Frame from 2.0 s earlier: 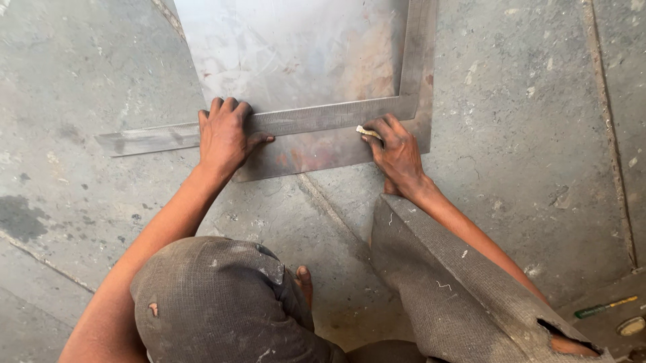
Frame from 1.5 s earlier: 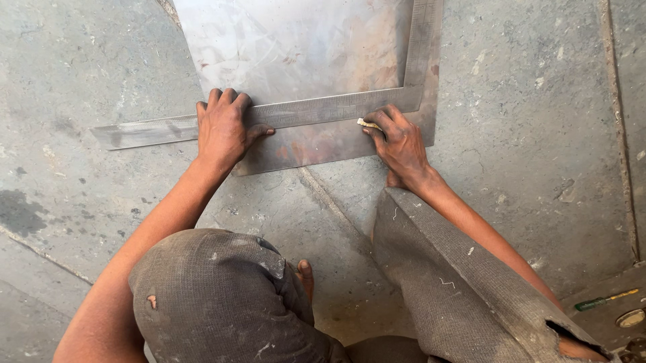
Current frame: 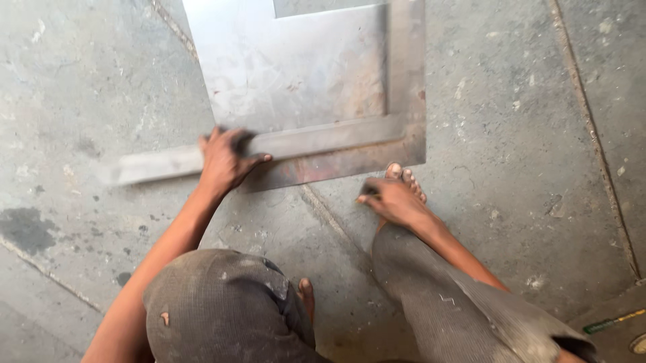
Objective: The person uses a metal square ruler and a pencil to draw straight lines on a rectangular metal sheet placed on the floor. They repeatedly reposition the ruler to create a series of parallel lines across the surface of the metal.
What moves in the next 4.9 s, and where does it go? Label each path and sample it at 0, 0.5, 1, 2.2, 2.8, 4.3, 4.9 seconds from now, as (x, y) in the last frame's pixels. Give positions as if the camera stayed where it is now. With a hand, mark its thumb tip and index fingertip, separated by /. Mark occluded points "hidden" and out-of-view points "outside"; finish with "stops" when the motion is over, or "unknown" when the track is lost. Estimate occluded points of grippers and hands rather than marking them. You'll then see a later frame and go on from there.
L-shaped metal square ruler: (318, 138) (285, 174) (284, 170) (284, 172) (281, 172) (275, 163) (274, 162)
small yellowish pencil-like scriber: (367, 196) (371, 170) (365, 179) (359, 42) (374, 63) (374, 44) (367, 153)
left hand: (269, 158)/(252, 142) (247, 178)/(223, 181) (248, 174)/(222, 183) (247, 174)/(225, 180) (245, 169)/(221, 172) (240, 162)/(216, 166) (240, 162)/(214, 166)
right hand: (364, 201)/(367, 197) (378, 175)/(372, 162) (372, 181)/(368, 177) (364, 46)/(360, 24) (377, 70)/(375, 50) (377, 59)/(379, 33) (368, 147)/(364, 123)

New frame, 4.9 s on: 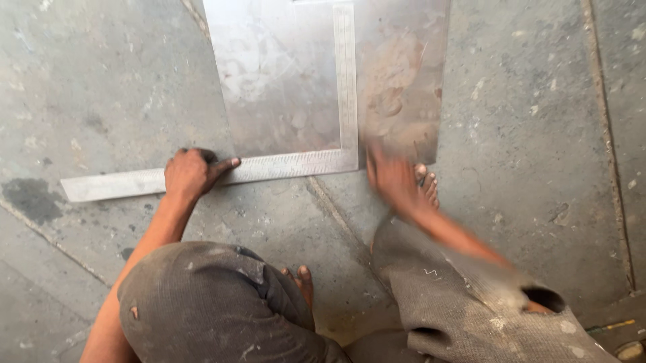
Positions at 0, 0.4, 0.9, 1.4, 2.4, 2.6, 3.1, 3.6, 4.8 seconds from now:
L-shaped metal square ruler: (275, 166) (280, 167) (280, 163) (315, 151) (260, 127) (238, 161) (130, 204) outside outside
metal sheet with a narrow projecting strip: (321, 77) (321, 77) (321, 77) (343, 97) (190, 117) (225, 94) (272, 61) stops
small yellowish pencil-like scriber: (369, 161) (370, 73) (401, 204) (426, 205) (314, 166) (340, 115) outside outside outside
left hand: (240, 165)/(214, 168) (244, 165)/(220, 167) (239, 162)/(218, 160) (251, 144)/(231, 146) (237, 259)/(218, 259) (233, 288)/(211, 291) (164, 304)/(141, 319) (121, 40)/(90, 30) outside
right hand: (370, 155)/(367, 131) (376, 90)/(372, 67) (406, 209)/(400, 187) (439, 180)/(429, 181) (310, 179)/(301, 165) (325, 137)/(332, 120) outside outside outside

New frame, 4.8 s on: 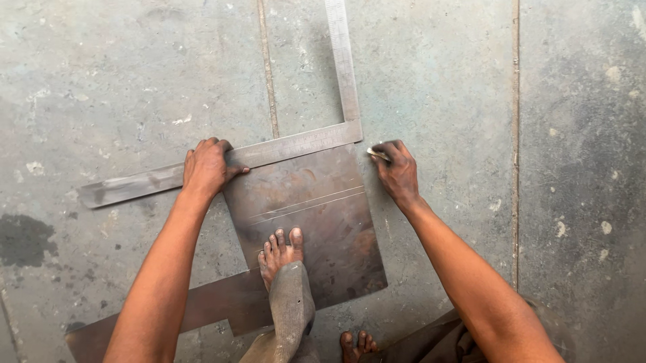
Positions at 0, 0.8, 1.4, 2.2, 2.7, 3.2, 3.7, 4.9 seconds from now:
L-shaped metal square ruler: (283, 149) (282, 149) (283, 149) (283, 150) (286, 154) (273, 153) (266, 158) (287, 154)
small yellowish pencil-like scriber: (378, 154) (355, 149) (355, 150) (354, 151) (341, 192) (351, 182) (330, 177) (297, 184)
left hand: (249, 170)/(229, 150) (248, 172)/(229, 151) (247, 173)/(229, 153) (249, 173)/(231, 153) (252, 175)/(236, 154) (235, 179)/(217, 156) (232, 183)/(210, 164) (240, 181)/(217, 158)
right hand: (373, 156)/(374, 150) (352, 151)/(354, 148) (359, 168)/(360, 165) (354, 151)/(354, 149) (338, 195)/(338, 190) (346, 180)/(345, 177) (327, 178)/(330, 176) (296, 186)/(296, 180)

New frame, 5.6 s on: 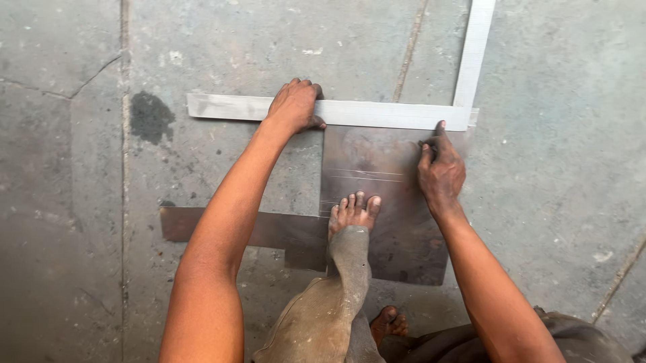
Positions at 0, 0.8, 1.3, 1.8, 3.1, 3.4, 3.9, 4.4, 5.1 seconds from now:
L-shaped metal square ruler: (386, 115) (367, 114) (378, 115) (373, 115) (373, 114) (373, 114) (373, 117) (375, 119) (371, 140)
small yellowish pencil-like scriber: (424, 145) (414, 145) (372, 149) (337, 132) (329, 130) (331, 130) (332, 134) (327, 132) (485, 152)
left hand: (324, 129)/(316, 100) (304, 129)/(294, 97) (311, 127)/(300, 98) (310, 129)/(299, 95) (308, 128)/(296, 96) (309, 128)/(297, 96) (310, 130)/(298, 97) (310, 130)/(300, 96) (319, 154)/(307, 131)
right hand: (427, 146)/(439, 121) (414, 146)/(416, 144) (373, 151)/(372, 143) (335, 136)/(336, 128) (331, 131)/(332, 129) (334, 131)/(337, 130) (330, 136)/(332, 130) (330, 133)/(333, 132) (477, 156)/(479, 148)

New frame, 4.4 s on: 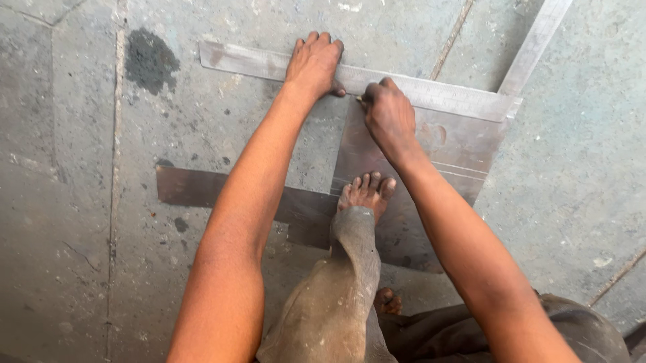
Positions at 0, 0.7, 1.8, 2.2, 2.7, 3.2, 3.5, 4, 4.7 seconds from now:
L-shaped metal square ruler: (416, 93) (408, 117) (404, 121) (404, 129) (390, 148) (387, 146) (386, 147) (384, 143) (379, 149)
small yellowish pencil-like scriber: (361, 101) (530, 147) (485, 157) (514, 151) (552, 144) (522, 114) (498, 105) hidden hidden
left hand: (341, 95)/(335, 54) (349, 125)/(340, 96) (344, 127)/(337, 98) (345, 129)/(339, 99) (339, 130)/(314, 125) (339, 129)/(314, 128) (339, 130)/(313, 129) (338, 130)/(312, 128) (337, 131)/(308, 132)
right hand: (365, 103)/(369, 102) (520, 150)/(524, 141) (481, 158)/(484, 153) (471, 176)/(469, 180) (557, 152)/(547, 141) (518, 128)/(526, 117) (502, 114)/(513, 84) (482, 172)/(487, 147) (506, 117)/(510, 91)

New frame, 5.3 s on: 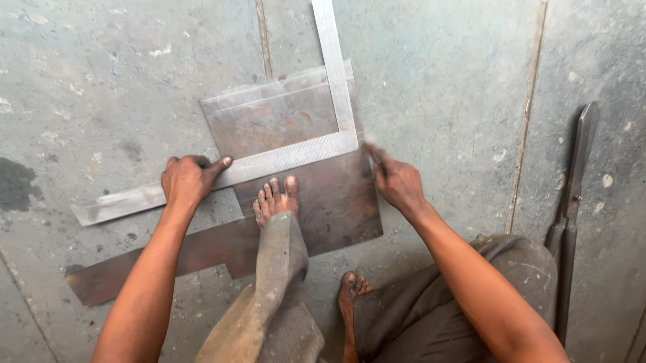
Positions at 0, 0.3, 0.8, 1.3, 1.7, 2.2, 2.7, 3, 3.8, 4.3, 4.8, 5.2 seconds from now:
L-shaped metal square ruler: (281, 159) (279, 139) (277, 131) (289, 133) (292, 129) (277, 129) (298, 130) (291, 131) (290, 130) (291, 132) (292, 132) (272, 141)
small yellowish pencil-like scriber: (372, 161) (358, 154) (337, 164) (309, 154) (260, 156) (269, 159) (264, 157) (257, 157) (255, 156) (259, 170) (250, 157) (272, 151)
left hand: (230, 162)/(208, 170) (222, 175)/(200, 155) (215, 166)/(194, 141) (220, 165)/(198, 140) (222, 163)/(202, 136) (210, 167)/(190, 141) (226, 164)/(206, 139) (227, 165)/(208, 139) (230, 164)/(208, 139) (228, 165)/(210, 138) (229, 164)/(210, 137) (210, 176)/(191, 147)
right hand: (381, 160)/(374, 140) (362, 161)/(357, 139) (340, 166)/(332, 157) (308, 157)/(305, 148) (261, 163)/(259, 154) (274, 163)/(265, 150) (268, 162)/(264, 154) (259, 161)/(256, 154) (257, 157)/(256, 155) (261, 167)/(259, 164) (252, 159)/(253, 156) (263, 154)/(263, 152)

